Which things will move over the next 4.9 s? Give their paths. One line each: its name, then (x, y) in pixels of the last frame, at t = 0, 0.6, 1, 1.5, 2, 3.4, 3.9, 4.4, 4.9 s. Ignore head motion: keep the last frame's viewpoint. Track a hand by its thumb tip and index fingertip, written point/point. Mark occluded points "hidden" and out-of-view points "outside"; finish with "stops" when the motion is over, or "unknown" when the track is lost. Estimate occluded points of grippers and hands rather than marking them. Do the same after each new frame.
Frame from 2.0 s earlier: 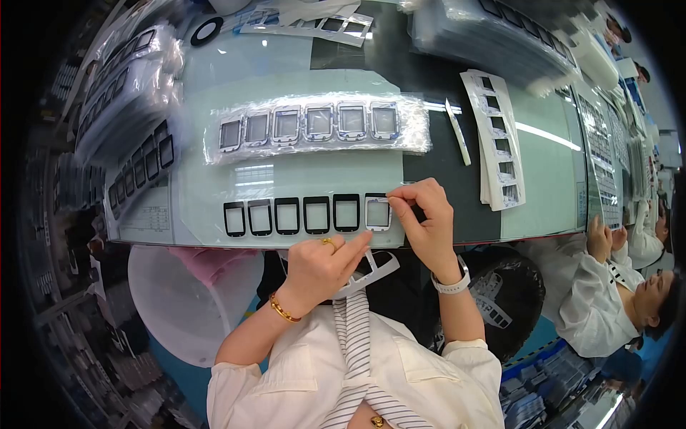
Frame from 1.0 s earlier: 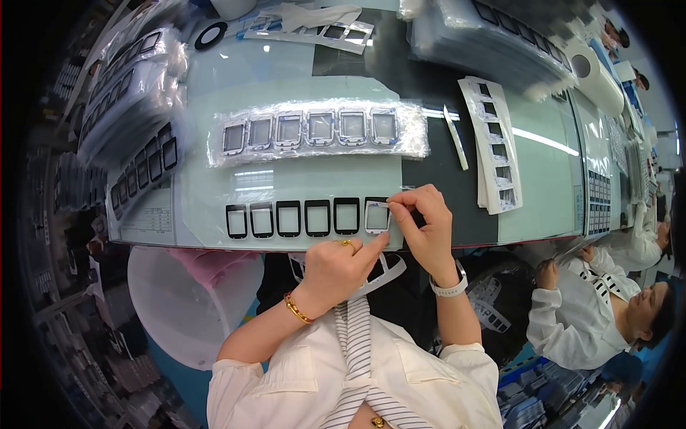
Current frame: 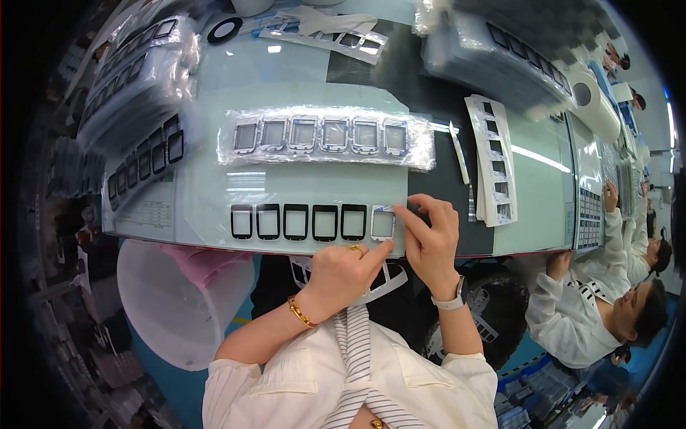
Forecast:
white adhesive frame: hidden (362, 279) (354, 284) (355, 224) (355, 225) (354, 222) stops
white adhesive frame: hidden hidden hidden hidden hidden hidden hidden (355, 283) (329, 278)
white backing strip with cutouts: (375, 282) (339, 301) (331, 303) (338, 287) (338, 286) (351, 287) (351, 287) (339, 296) (315, 299)
left hand: (381, 257)/(391, 245) (347, 274)/(348, 258) (338, 268)/(338, 265) (344, 261)/(345, 250) (343, 259)/(346, 247) (354, 255)/(363, 244) (355, 258)/(362, 243) (343, 283)/(345, 265) (320, 265)/(319, 261)
right hand: (412, 222)/(404, 206) (375, 282)/(382, 279) (369, 278)/(370, 272) (374, 210)/(377, 207) unknown

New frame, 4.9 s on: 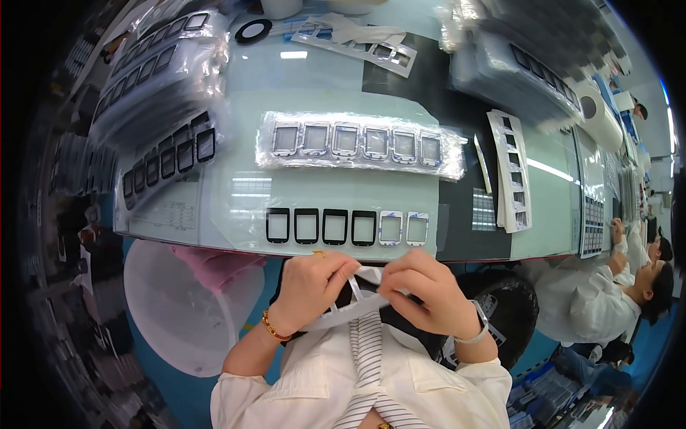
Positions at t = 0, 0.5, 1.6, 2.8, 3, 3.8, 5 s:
white adhesive frame: (370, 281) (366, 230) stops
white backing strip with cutouts: (354, 302) (362, 287) (360, 284) (363, 293) (363, 291) (357, 303) (343, 285)
left hand: (356, 270)/(354, 266) (356, 269)/(357, 258) (354, 265)/(355, 251) (361, 259)/(364, 244) (357, 253)/(356, 235) (355, 264)/(356, 240) (327, 262)/(328, 252)
right hand: (391, 288)/(389, 284) (382, 217)/(382, 213) (380, 217)/(380, 213) (380, 216)/(381, 209) (380, 215)/(381, 208) (383, 276)/(369, 264) (356, 215)/(357, 211)

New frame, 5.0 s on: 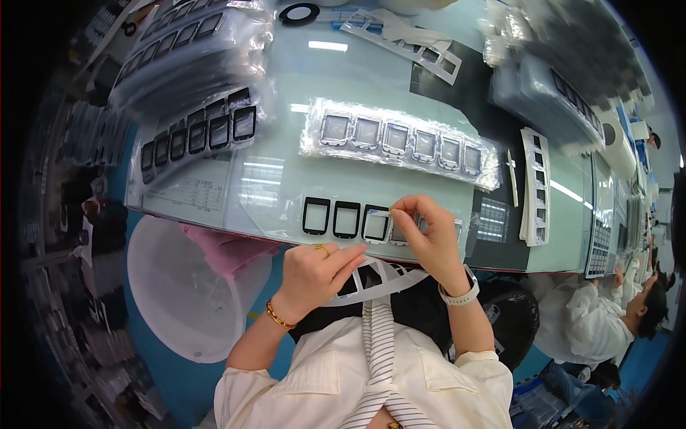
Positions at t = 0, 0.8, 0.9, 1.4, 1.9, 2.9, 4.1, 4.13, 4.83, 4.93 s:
white adhesive frame: hidden hidden hidden hidden hidden hidden (341, 276) (343, 278) (345, 222) (346, 222)
white backing strip with cutouts: (373, 282) (372, 283) (372, 283) (375, 282) (377, 284) (371, 291) (329, 291) (329, 291) (339, 276) (339, 276)
left hand: (359, 258)/(362, 247) (360, 258)/(364, 246) (363, 259)/(367, 246) (367, 257)/(371, 244) (372, 257)/(380, 244) (374, 264)/(374, 243) (327, 256)/(328, 252) (322, 253)/(323, 248) (333, 254)/(339, 243) (333, 254)/(339, 243)
right hand: (395, 213)/(395, 210) (392, 215)/(394, 210) (392, 214)/(393, 211) (392, 215)/(393, 210) (393, 218)/(395, 212) (401, 238)/(393, 214) (369, 290)/(365, 285) (372, 289)/(370, 285) (370, 210)/(372, 208) (370, 210)/(372, 209)

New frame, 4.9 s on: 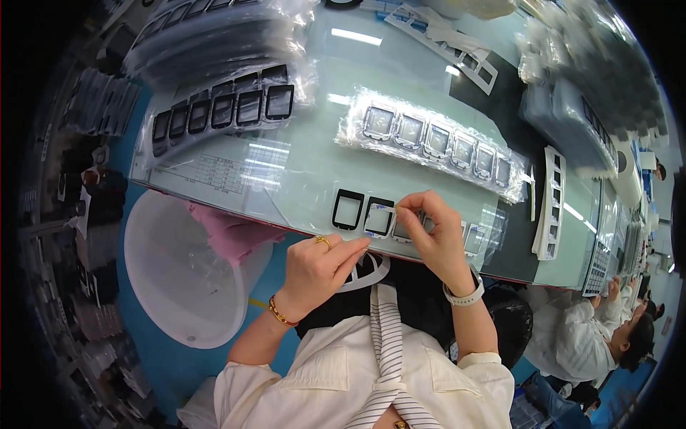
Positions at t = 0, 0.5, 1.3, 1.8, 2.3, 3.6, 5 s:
white adhesive frame: hidden hidden hidden hidden hidden (363, 273) (347, 214)
left hand: (358, 251)/(366, 240) (354, 250)/(363, 237) (358, 250)/(369, 238) (365, 253)/(380, 240) (370, 252)/(384, 238) (366, 267)/(360, 262) unknown

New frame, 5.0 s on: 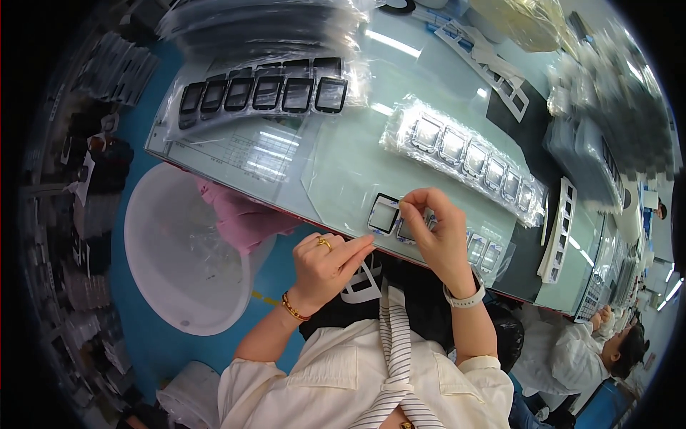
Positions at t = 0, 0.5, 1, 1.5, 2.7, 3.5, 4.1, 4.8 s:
clear protective film: hidden hidden hidden hidden hidden (412, 207) (472, 237) (436, 238)
right hand: (403, 207)/(407, 202) (403, 208)/(407, 204) (406, 211)/(409, 206) (401, 202)/(406, 198) (515, 338)/(524, 336) (461, 246)/(473, 206) (553, 262)/(560, 259) (438, 260)/(467, 221)

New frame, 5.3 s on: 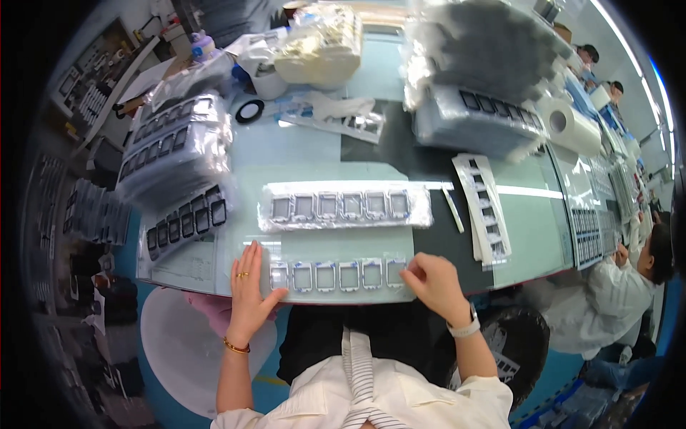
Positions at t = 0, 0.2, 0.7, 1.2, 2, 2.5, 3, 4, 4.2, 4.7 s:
white adhesive frame: (396, 272) (400, 280) (406, 206) (400, 204) stops
white adhesive frame: (372, 273) (373, 279) (383, 206) (377, 205) stops
white adhesive frame: (349, 276) (347, 277) (360, 206) (353, 205) stops
white adhesive frame: (326, 276) (323, 276) (335, 207) (329, 206) stops
white adhesive frame: (302, 276) (301, 275) (312, 208) (305, 206) stops
white adhesive frame: (279, 276) (280, 276) (288, 210) (282, 208) stops
clear sheet of six black screen frames: (338, 276) (334, 277) (346, 207) stops
clear sheet of six black screen frames: (185, 225) (185, 225) (185, 225) (185, 225) (334, 280) stops
clear protective film: (338, 276) (334, 277) (346, 207) stops
clear protective film: hidden hidden hidden hidden (326, 281) (327, 283) (327, 284) (235, 279) (215, 277) (202, 272)
left hand: (280, 289)/(257, 246) (276, 282)/(251, 241) (274, 205)/(261, 183) (240, 228)/(225, 200) (389, 299)/(394, 268) (404, 292)/(407, 285) (404, 290)/(406, 284) (181, 278)/(190, 268) (157, 284)/(162, 272) (134, 288)/(138, 275)
right hand: (404, 275)/(416, 273) (413, 278)/(419, 282) (418, 199)/(423, 209) (444, 212)/(446, 211) (417, 285)/(418, 280) (415, 290)/(419, 289) (415, 289)/(419, 289) (427, 267)/(438, 271) (428, 267)/(439, 272) (469, 255)/(475, 252)

